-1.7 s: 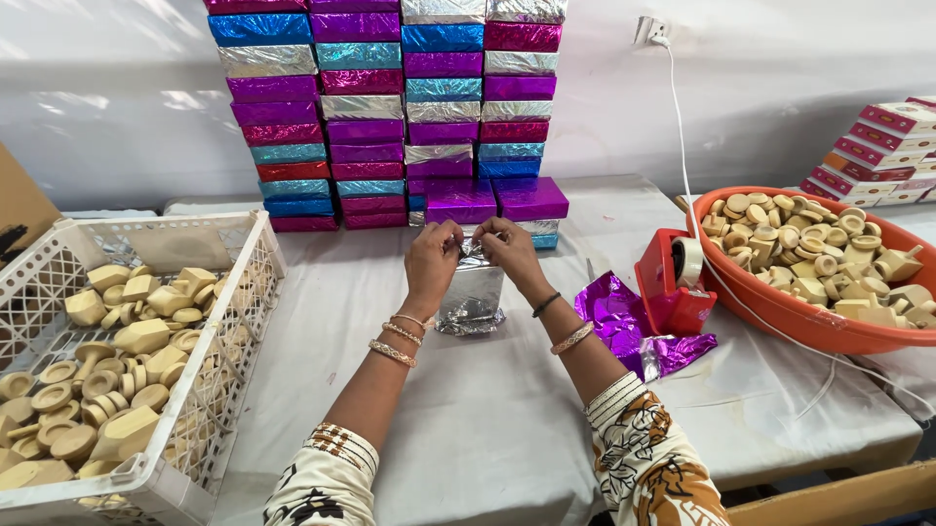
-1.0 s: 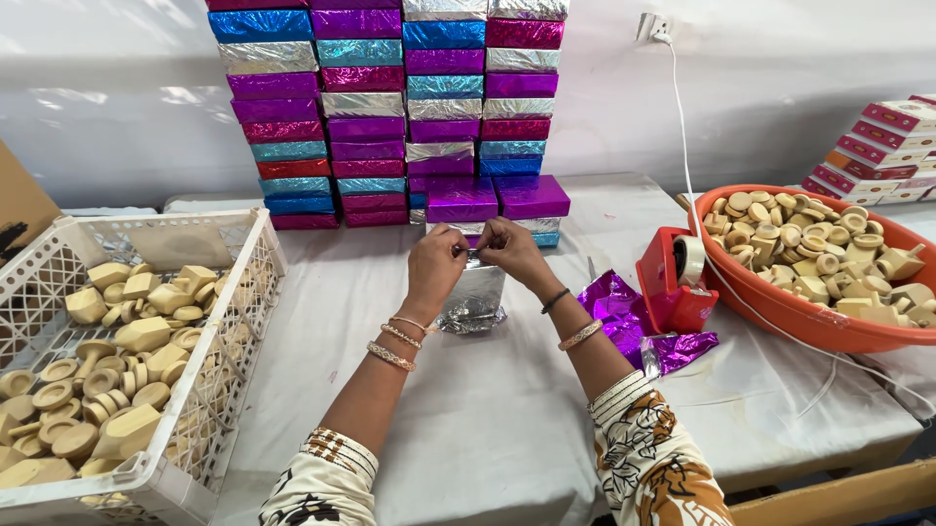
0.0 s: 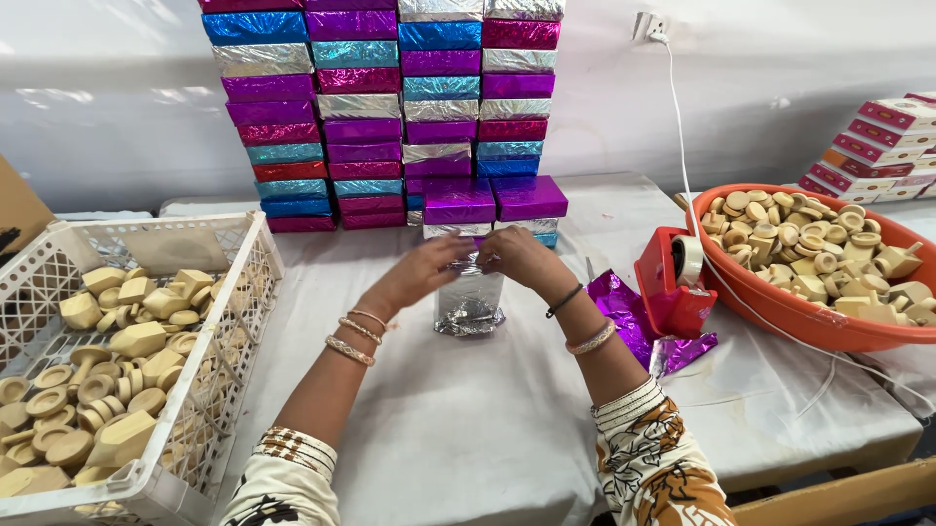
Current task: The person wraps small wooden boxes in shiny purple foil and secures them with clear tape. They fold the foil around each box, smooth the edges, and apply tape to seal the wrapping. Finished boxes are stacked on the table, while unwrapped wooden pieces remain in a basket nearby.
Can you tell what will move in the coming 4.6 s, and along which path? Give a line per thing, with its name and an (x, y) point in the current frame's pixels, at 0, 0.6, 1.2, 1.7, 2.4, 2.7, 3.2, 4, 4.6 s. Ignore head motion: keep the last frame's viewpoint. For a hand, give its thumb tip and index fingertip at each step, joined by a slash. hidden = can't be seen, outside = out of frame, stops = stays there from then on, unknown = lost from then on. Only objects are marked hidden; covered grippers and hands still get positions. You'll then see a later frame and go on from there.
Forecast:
strip of clear tape: hidden hidden hidden hidden (697, 287) (704, 291) (686, 313) (480, 248) (477, 252)
right hand: (485, 269)/(483, 265) (496, 261)/(493, 257) (690, 251)/(701, 256) (701, 274)/(712, 278) (710, 289)/(712, 290) (710, 296)/(709, 299) (678, 313)/(678, 313) (481, 246)/(488, 248) (479, 253)/(486, 246)

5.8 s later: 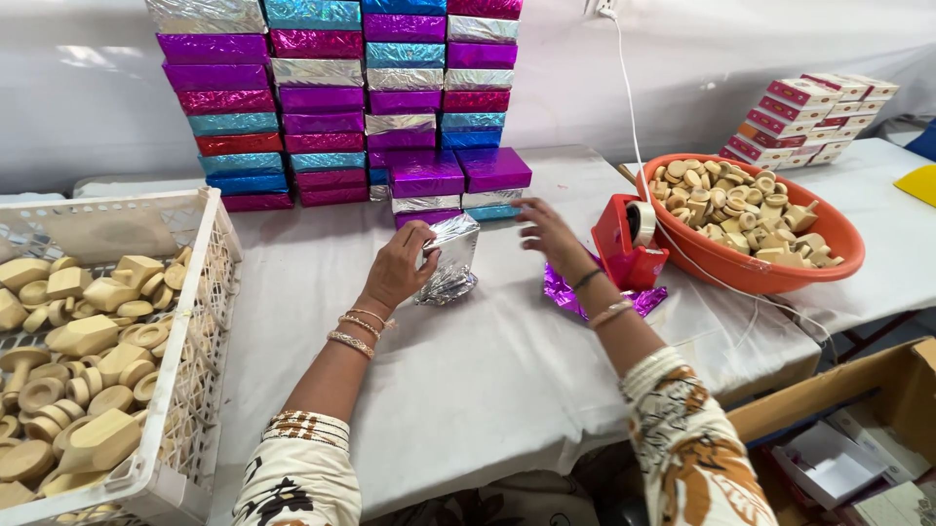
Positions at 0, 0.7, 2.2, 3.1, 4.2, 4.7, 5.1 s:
silver foil-wrapped box: (449, 257) (445, 256) (441, 260) (437, 263) (438, 263) (434, 253) (390, 215)
strip of clear tape: hidden (657, 237) (654, 257) (442, 228) (435, 226) hidden hidden
left hand: (436, 251)/(431, 235) (430, 251)/(424, 234) (428, 252)/(421, 236) (427, 254)/(416, 238) (429, 250)/(422, 225) (421, 237)/(409, 224) (350, 214)/(337, 215)
right hand: (524, 209)/(514, 205) (654, 241)/(661, 247) (660, 257)/(663, 260) (443, 228)/(449, 223) (436, 229)/(439, 210) (475, 192)/(482, 192) (465, 256)/(466, 249)

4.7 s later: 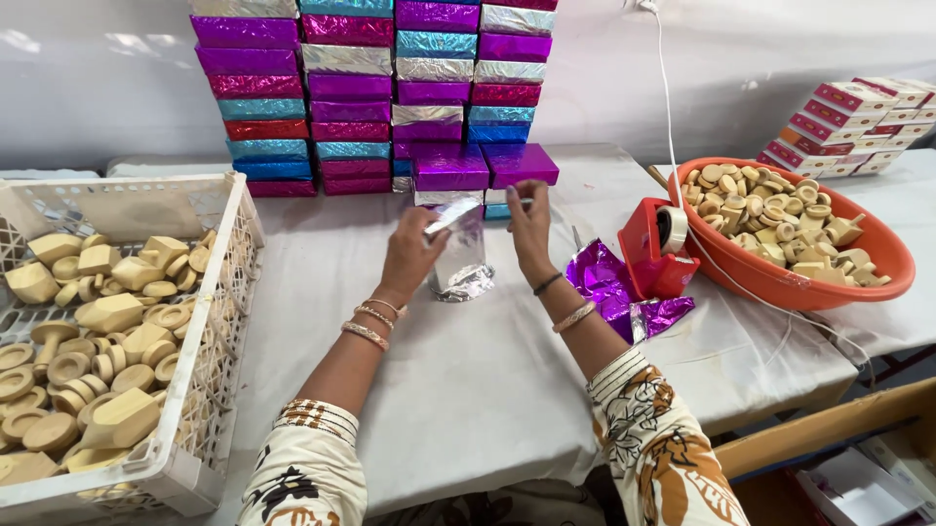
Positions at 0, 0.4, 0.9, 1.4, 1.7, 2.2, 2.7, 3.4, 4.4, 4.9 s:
silver foil-wrapped box: (461, 250) (419, 210) (441, 205) (440, 245) (442, 249) (444, 253) (446, 251) (444, 253) (445, 253) (433, 258)
left hand: (449, 234)/(438, 220) (381, 208)/(367, 209) (402, 225)/(383, 227) (437, 237)/(417, 209) (435, 233)/(421, 210) (433, 233)/(425, 217) (430, 229)/(423, 222) (430, 223)/(417, 212) stops
right hand: (505, 191)/(512, 190) (491, 254)/(492, 247) (464, 226)/(470, 211) (456, 243)/(452, 214) (462, 248)/(450, 208) (451, 228)/(457, 212) (479, 199)/(471, 193) (460, 229)/(464, 191) (476, 199)/(485, 179) (437, 269)/(429, 245)

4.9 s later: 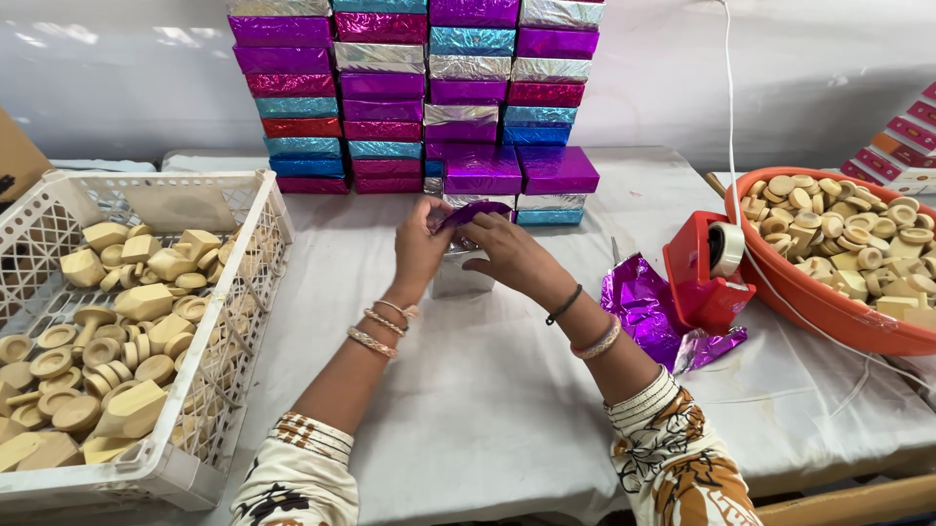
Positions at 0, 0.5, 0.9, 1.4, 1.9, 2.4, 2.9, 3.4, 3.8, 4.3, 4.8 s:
silver foil-wrapped box: (462, 256) (460, 259) (462, 257) (459, 258) (466, 256) (466, 255) (467, 258) (465, 258) (466, 257) (471, 259) (481, 253)
left hand: (456, 220)/(446, 208) (445, 229)/(453, 217) (436, 208)/(444, 201) (443, 216)/(432, 211) (446, 239)/(420, 230) (443, 238)/(433, 233) (440, 245)/(444, 239) (430, 239)/(435, 236) (436, 261)/(444, 235) (456, 272)/(453, 245) (472, 273)/(471, 240)
right hand: (465, 267)/(458, 242) (460, 267)/(455, 236) (457, 265)/(453, 235) (457, 265)/(447, 230) (459, 263)/(451, 226) (460, 262)/(455, 233) (479, 246)/(461, 213) (482, 246)/(459, 231) (482, 246)/(461, 231) (480, 247)/(460, 232) (508, 202)/(521, 183)

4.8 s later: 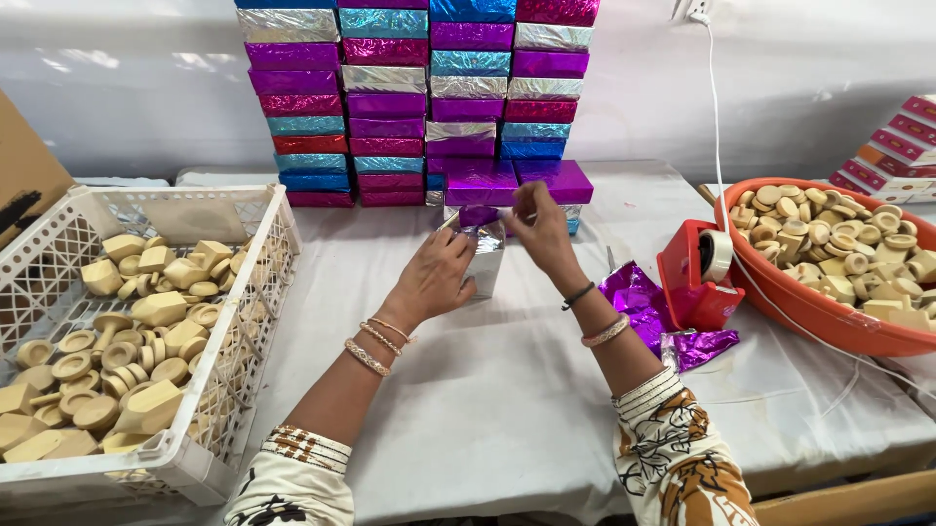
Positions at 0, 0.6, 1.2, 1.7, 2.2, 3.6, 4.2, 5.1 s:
right hand: (504, 213)/(517, 195) (493, 238)/(498, 220) (486, 240)/(492, 220) (483, 241)/(486, 224) (495, 238)/(492, 213) (474, 211)/(474, 193) (475, 213)/(479, 200) (512, 180)/(507, 179)

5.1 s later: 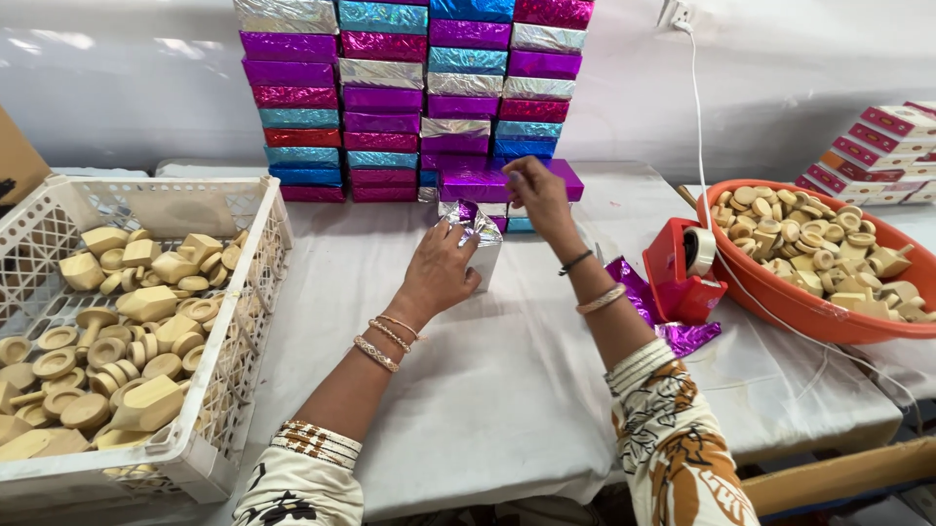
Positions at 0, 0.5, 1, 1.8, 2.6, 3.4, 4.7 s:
silver foil-wrapped box: (480, 253) (476, 256) (480, 255) (476, 257) (458, 254) stops
strip of clear tape: hidden hidden (689, 257) (485, 211) hidden hidden hidden
left hand: (471, 270)/(472, 240) (471, 270)/(472, 237) (471, 268)/(473, 236) (470, 269)/(472, 245) (440, 213)/(433, 194) (438, 212)/(445, 212) (452, 232)/(454, 230)
right hand: (510, 174)/(505, 173) (675, 239)/(680, 242) (683, 261)/(690, 260) (483, 220)/(483, 200) (468, 214)/(465, 201) (471, 215)/(467, 209) (475, 234)/(476, 228)

